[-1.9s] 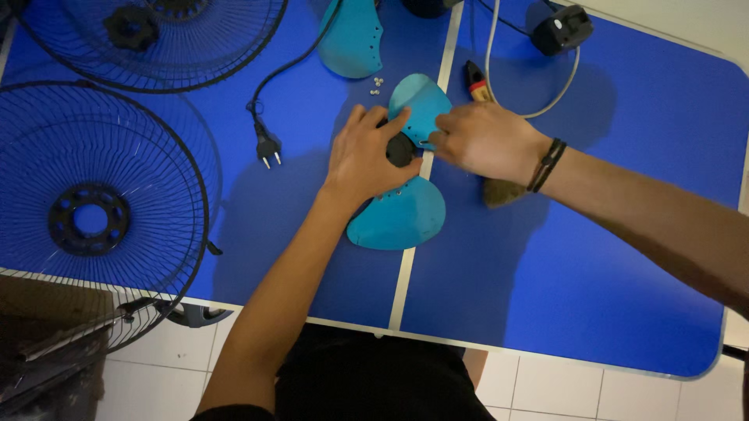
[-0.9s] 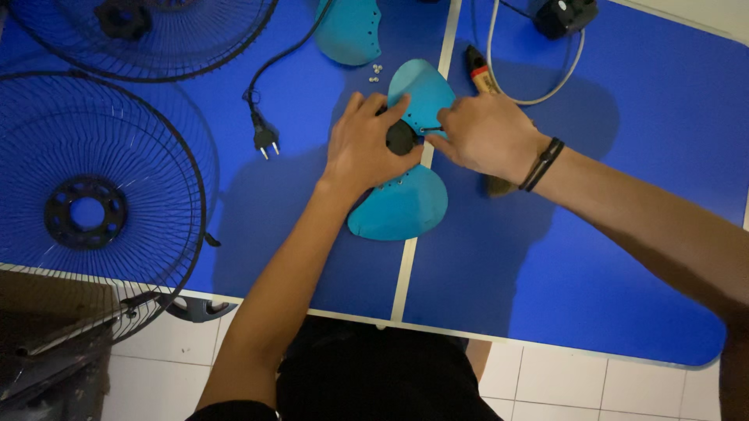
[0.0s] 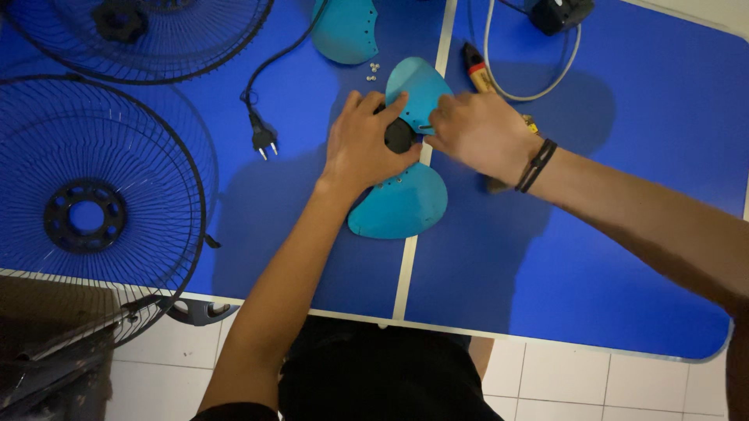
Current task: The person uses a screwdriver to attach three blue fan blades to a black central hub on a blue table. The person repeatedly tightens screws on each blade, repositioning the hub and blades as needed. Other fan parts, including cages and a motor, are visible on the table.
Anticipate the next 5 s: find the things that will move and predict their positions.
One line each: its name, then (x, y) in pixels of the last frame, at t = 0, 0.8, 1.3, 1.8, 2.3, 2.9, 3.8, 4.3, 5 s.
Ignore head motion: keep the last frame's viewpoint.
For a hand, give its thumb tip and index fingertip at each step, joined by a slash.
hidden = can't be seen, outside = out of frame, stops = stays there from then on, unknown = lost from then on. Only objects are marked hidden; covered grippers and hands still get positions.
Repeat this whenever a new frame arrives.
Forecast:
black-handled screwdriver: (429, 130) hidden hidden hidden (430, 125) (428, 124) (444, 126) (442, 123) (444, 118)
right hand: (436, 142)/(449, 129) (446, 131)/(446, 133) (440, 129)/(446, 126) (435, 128)/(438, 126) (450, 142)/(454, 132) (443, 124)/(443, 123) (429, 134)/(427, 120) (426, 133)/(427, 122) (427, 123)/(433, 116)

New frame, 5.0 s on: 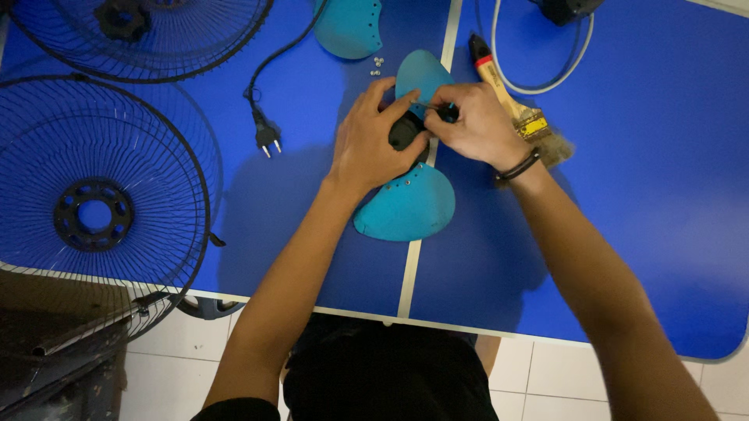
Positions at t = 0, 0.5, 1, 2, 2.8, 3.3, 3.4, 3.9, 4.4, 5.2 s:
black-handled screwdriver: (446, 112) (449, 105) (496, 95) (472, 96) (476, 114) (467, 121) (472, 115) (481, 111) (443, 17) outside
black round fan hub: (404, 134) (394, 148) stops
blue fan blade: (424, 80) (430, 90) (430, 90) (430, 90) (435, 103) (439, 85) (440, 76) (432, 68) (364, 36) (318, 3)
left hand: (423, 140)/(415, 95) (416, 115)/(414, 99) (366, 80)/(360, 80) (369, 80)/(363, 73) (369, 78)/(362, 71) (365, 75)/(354, 81) (363, 73)/(352, 79) (349, 71)/(345, 75) (332, 73)/(310, 46) (336, 74)/(291, 25)
right hand: (429, 118)/(435, 111) (422, 103)/(424, 107) (477, 71)/(477, 78) (455, 81)/(458, 83) (444, 144)/(466, 105) (454, 119)/(463, 114) (460, 109)/(467, 108) (465, 80)/(475, 75) (415, 15)/(425, 7) outside

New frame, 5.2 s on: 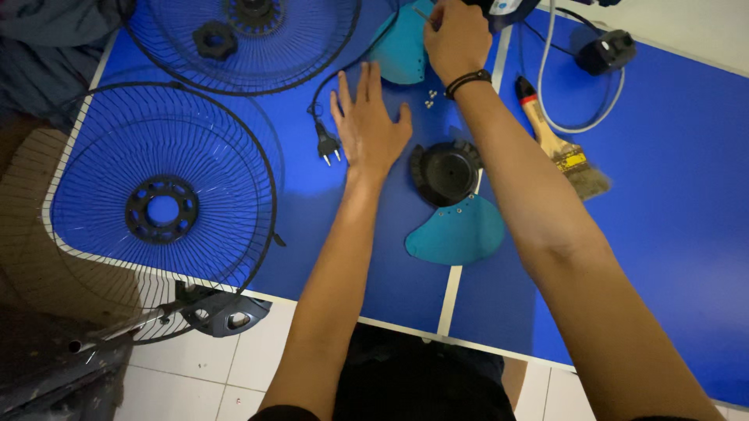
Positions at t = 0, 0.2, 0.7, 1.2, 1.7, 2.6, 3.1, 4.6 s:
black-handled screwdriver: (431, 21) (427, 27) (506, 94) (517, 196) (506, 104) (528, 121) (520, 131) (514, 128)
black round fan hub: (447, 173) (447, 173) (447, 173) (452, 187) (475, 174) (465, 167) (460, 165) (460, 171)
blue fan blade: (400, 47) (401, 49) (421, 64) stops
blue fan blade: (459, 234) (459, 234) (459, 234) (479, 241) (505, 132) (484, 111) (484, 107) (484, 117)
left hand: (402, 107)/(371, 63) (403, 107)/(372, 60) (414, 105)/(407, 91) (463, 172)/(473, 161) (473, 177)/(449, 160) (483, 185)/(455, 134) (480, 182)/(456, 130) (477, 190)/(457, 136)
right hand: (429, 21)/(436, 18) (424, 26)/(435, 22) (483, 86)/(495, 98) (495, 211)/(494, 199) (494, 122)/(495, 99) (517, 116)/(524, 109) (505, 132)/(507, 123) (497, 115)/(506, 140)

